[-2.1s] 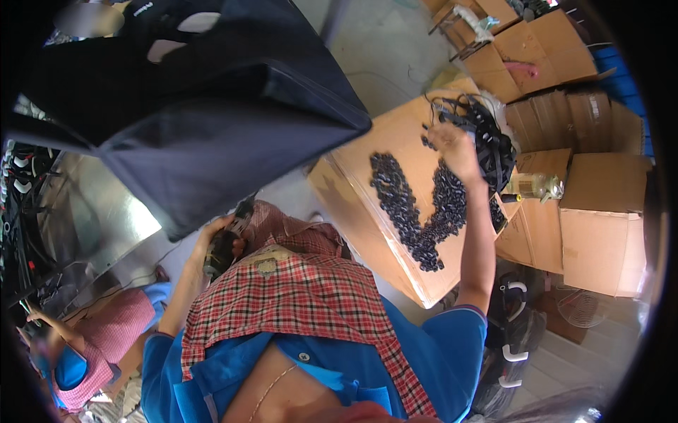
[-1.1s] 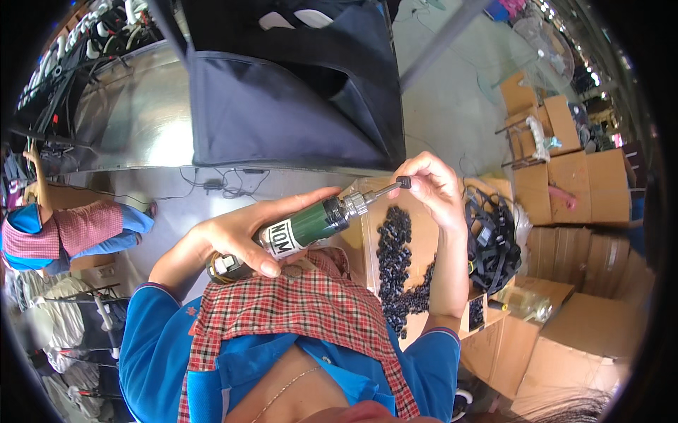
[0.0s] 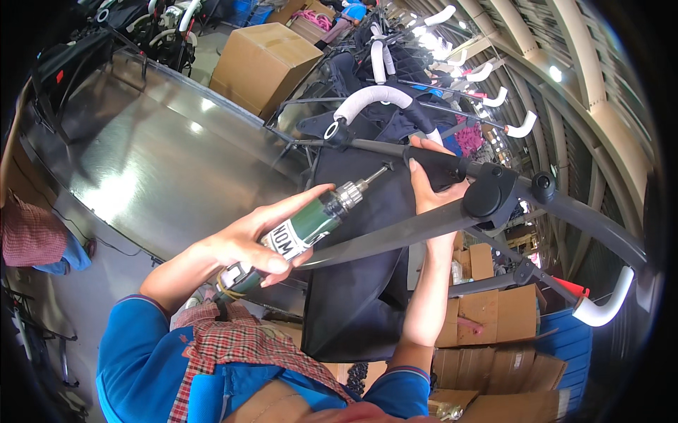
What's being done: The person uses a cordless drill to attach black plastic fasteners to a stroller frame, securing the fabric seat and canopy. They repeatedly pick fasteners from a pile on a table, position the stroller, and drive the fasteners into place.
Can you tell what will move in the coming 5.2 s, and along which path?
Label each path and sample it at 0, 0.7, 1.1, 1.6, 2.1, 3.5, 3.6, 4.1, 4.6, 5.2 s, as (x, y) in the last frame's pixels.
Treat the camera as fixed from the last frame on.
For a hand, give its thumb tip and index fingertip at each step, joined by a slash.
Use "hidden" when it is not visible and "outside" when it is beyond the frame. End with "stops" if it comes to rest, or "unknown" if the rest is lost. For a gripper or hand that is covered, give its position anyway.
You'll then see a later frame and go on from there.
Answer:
green power drill: (299, 233) (328, 229) (336, 226) (343, 230) (221, 314) (238, 278) (239, 278) (245, 278) (240, 249) (277, 224)
black stroller: (371, 227) (377, 225) (379, 223) (376, 236) (350, 226) (134, 73) stops
black stroller: (366, 82) (366, 82) (366, 82) (366, 82) (366, 82) (366, 82) (389, 107) (413, 128) (449, 257) (388, 248)
black plastic fastener: (389, 166) (409, 163) (409, 160) (411, 161) hidden hidden hidden hidden hidden hidden
left hand: (286, 272)/(325, 188) (335, 271)/(349, 184) (345, 270)/(355, 183) (344, 257)/(362, 192) (230, 294)/(229, 289) (250, 271)/(247, 271) (249, 270)/(244, 272) (259, 266)/(257, 265) (267, 237)/(262, 224) (306, 201)/(296, 219)
right hand: (415, 161)/(423, 140) (415, 166)/(422, 139) (415, 165)/(421, 139) (415, 167)/(423, 143) (442, 259)/(433, 251) (402, 165)/(402, 173) (419, 147)/(416, 150) (408, 169)/(403, 184) (306, 222)/(305, 238) (405, 278)/(396, 273)

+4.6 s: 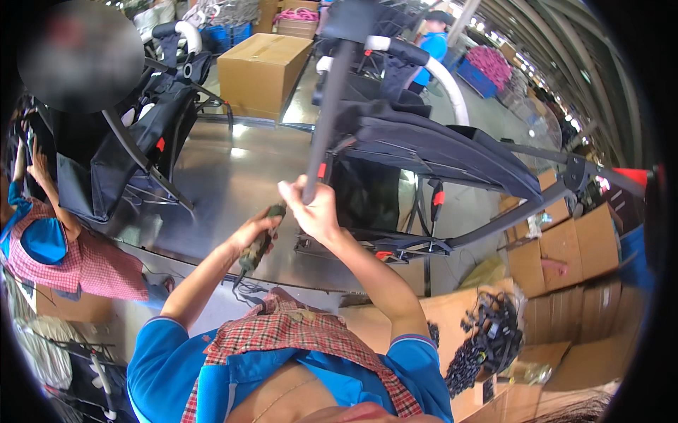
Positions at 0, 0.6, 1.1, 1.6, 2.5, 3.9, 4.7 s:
green power drill: (261, 238) (285, 204) (295, 193) (258, 232) (378, 349) (422, 373) (430, 358)
black stroller: (413, 159) (381, 182) (392, 180) (376, 237) (371, 231) stops
black plastic fastener: hidden hidden hidden hidden hidden (444, 373) (497, 306)
left hand: (279, 219)/(279, 210) (303, 172)/(307, 194) (315, 166)/(306, 187) (297, 179)/(287, 180) (387, 363)/(388, 340) (422, 389)/(429, 363) (431, 397)/(443, 322)
right hand: (283, 187)/(294, 204) (448, 221)/(440, 218) (430, 191)/(423, 195) (426, 220)/(421, 221) (442, 357)/(445, 358) (443, 373)/(447, 371) (487, 306)/(498, 296)

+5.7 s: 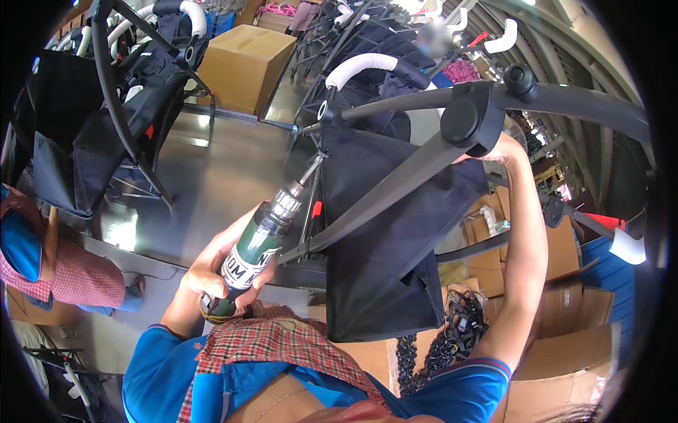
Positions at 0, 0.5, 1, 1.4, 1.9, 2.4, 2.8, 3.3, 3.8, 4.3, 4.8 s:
green power drill: (254, 249) (280, 232) (307, 210) (329, 202) (351, 206) (365, 210) (344, 211) (262, 326) (267, 323) (282, 308) (288, 281)
black stroller: (387, 206) (390, 194) (385, 195) (387, 188) (389, 188) (392, 191) (388, 197) (359, 200) (257, 159) (176, 144) (194, 147)
black stroller: (371, 48) (371, 48) (371, 48) (371, 48) (371, 48) (371, 48) (371, 48) (371, 48) (371, 48) (371, 48) (396, 81)
black plastic fastener: (322, 154) (351, 139) (388, 113) (413, 115) (434, 121) (440, 119) hidden hidden hidden hidden hidden
left hand: (224, 295)/(274, 203) (253, 271)/(300, 189) (295, 254)/(330, 160) (329, 263)/(348, 159) (362, 262)/(368, 154) (375, 253)/(383, 162) (343, 240)/(362, 172) (265, 300)/(272, 312) (269, 300)/(275, 312) (301, 296)/(292, 283) (303, 275)/(294, 273)
right hand: (446, 158)/(432, 116) (447, 114)/(452, 84) (405, 97)/(415, 68) (432, 111)/(442, 90) (442, 122)/(444, 95) (443, 122)/(444, 94) (461, 148)/(466, 122) (431, 209)/(421, 202) (316, 181)/(320, 170) (258, 198)/(250, 188) (366, 125)/(373, 126)

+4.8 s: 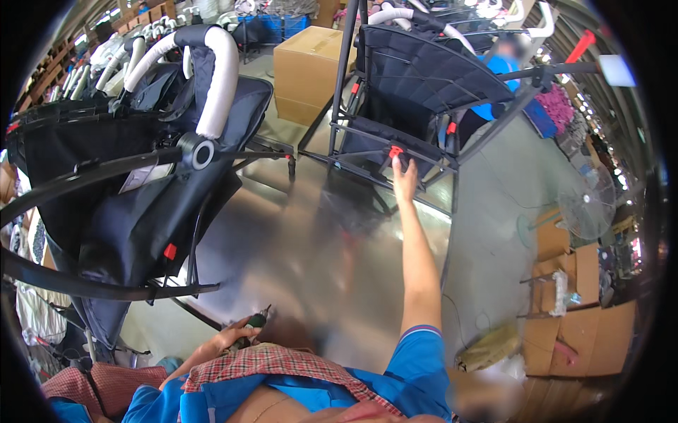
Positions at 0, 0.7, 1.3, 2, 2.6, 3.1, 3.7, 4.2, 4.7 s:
green power drill: (246, 330) (248, 328) (282, 378) outside outside outside outside outside outside
black stroller: (418, 95) (397, 290) (351, 315) stops
left hand: (259, 330)/(261, 322) (254, 334)/(264, 322) (273, 388)/(288, 370) outside outside outside outside outside outside
right hand: (393, 158)/(409, 158) (327, 313)/(341, 307) outside outside outside outside outside outside outside

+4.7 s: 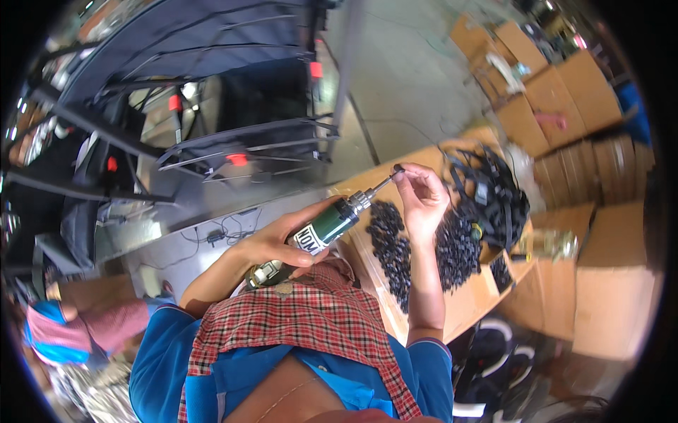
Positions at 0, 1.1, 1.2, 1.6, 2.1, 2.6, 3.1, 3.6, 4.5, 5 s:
green power drill: (320, 231) (158, 194) (156, 194) (146, 202) (157, 206) (166, 200) (172, 154) (181, 138) (188, 131) (201, 174)
black stroller: (222, 69) (222, 69) (222, 69) (222, 69) (249, 52) (277, 48) (251, 52) (250, 52) (246, 45) (221, 70)
black plastic fastener: (398, 170) (183, 114) (177, 114) (158, 121) (170, 130) (183, 125) (169, 97) (187, 88) hidden hidden
left hand: (312, 266)/(342, 202) (143, 219)/(179, 159) (142, 221)/(178, 159) (133, 233)/(162, 167) (142, 232)/(176, 176) (147, 221)/(187, 169) (171, 161)/(180, 135) (188, 134)/(183, 121) (195, 134)/(187, 118) (183, 185)/(222, 157)
right hand: (397, 176)/(401, 166) (197, 120)/(197, 113) (193, 112)/(191, 111) (186, 100)/(190, 93) (195, 97)/(204, 96) (201, 85)/(215, 89) (196, 89)/(199, 85) (202, 86)/(204, 83) (200, 83)/(200, 81) (268, 119)/(266, 105)

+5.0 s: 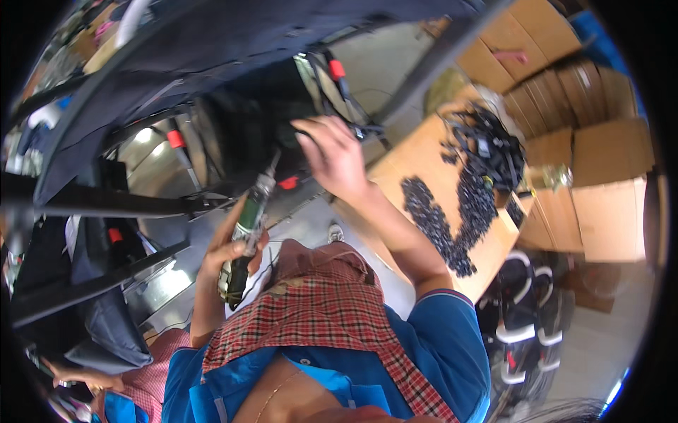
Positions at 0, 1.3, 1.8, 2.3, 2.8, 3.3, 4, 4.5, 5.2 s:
green power drill: (248, 222) (362, 243) (336, 245) (337, 231) (314, 221) (301, 224) (309, 149) (319, 122) (322, 119)
black stroller: (222, 90) (222, 90) (222, 90) (222, 90) (246, 73) (245, 78) (242, 75) (247, 72) (241, 70)
black plastic fastener: hidden (403, 184) (393, 186) (397, 169) (349, 131) (319, 132) (326, 66) (319, 60) (315, 60)
left hand: (242, 247)/(258, 192) (376, 273)/(368, 212) (344, 280)/(351, 214) (343, 266)/(354, 198) (324, 270)/(317, 177) (314, 258)/(299, 181) (342, 175)/(299, 118) (356, 134)/(306, 100) (353, 132)/(309, 98)
right hand: (304, 138)/(300, 123) (408, 181)/(405, 182) (395, 180)/(393, 180) (397, 163)/(398, 167) (323, 44)/(319, 36) (333, 62)/(330, 55) (312, 63)/(313, 51) (311, 63)/(310, 50) (324, 65)/(318, 55)

